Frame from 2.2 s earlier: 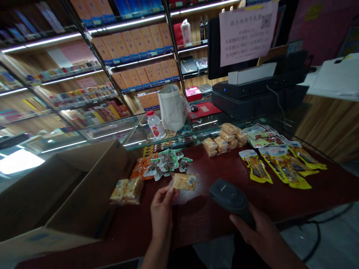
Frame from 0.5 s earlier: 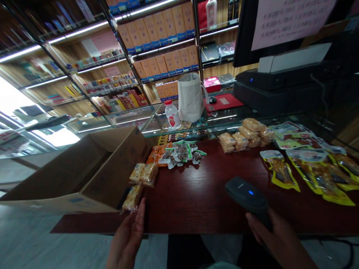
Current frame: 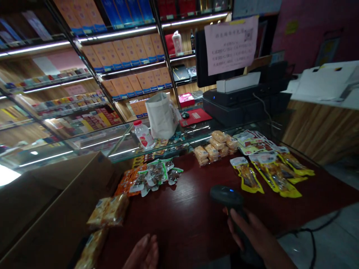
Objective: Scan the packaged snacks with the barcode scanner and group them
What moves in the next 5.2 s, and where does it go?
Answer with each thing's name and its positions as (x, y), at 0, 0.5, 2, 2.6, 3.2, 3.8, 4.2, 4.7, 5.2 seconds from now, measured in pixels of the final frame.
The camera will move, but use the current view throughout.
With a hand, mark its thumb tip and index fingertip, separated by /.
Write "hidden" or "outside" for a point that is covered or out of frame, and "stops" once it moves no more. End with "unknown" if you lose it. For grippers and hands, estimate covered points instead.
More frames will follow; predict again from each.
black handheld barcode scanner: (229, 200) (230, 191) (225, 198) (225, 217) (216, 222) (222, 218) (219, 217) (224, 216) (231, 204)
clear-wrapped golden pastry: (200, 153) (200, 151) (206, 228) (181, 205) (181, 206) (136, 241) outside (100, 255) (100, 255)
right hand: (230, 209)/(226, 219) (231, 198)/(224, 207) (216, 226)/(219, 213) (225, 239)/(220, 220) (219, 246)/(213, 223) (223, 239)/(226, 242) (220, 238)/(225, 241) (224, 236)/(230, 241) (233, 220)/(229, 225)

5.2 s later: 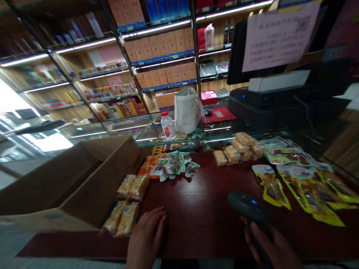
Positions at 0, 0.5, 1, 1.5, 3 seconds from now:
black handheld barcode scanner: (250, 207) (261, 196) (269, 195) (270, 203) (253, 226)
clear-wrapped golden pastry: (220, 158) (220, 154) (226, 176) (236, 214) (210, 191)
left hand: (165, 220)/(167, 214) (221, 163)/(217, 147) (227, 185)/(220, 158) (224, 213)/(216, 192) (200, 200)/(190, 191)
right hand: (251, 223)/(243, 227) (266, 205)/(248, 208) (265, 203)/(250, 203) (253, 218)/(253, 217) (256, 251)/(251, 223)

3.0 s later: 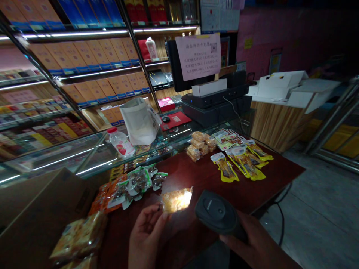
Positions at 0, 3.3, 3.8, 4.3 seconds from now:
black handheld barcode scanner: (217, 213) hidden hidden (225, 177)
clear-wrapped golden pastry: (193, 151) (195, 142) (201, 161) (209, 186)
left hand: (168, 215)/(158, 210) (200, 141)/(190, 127) unknown

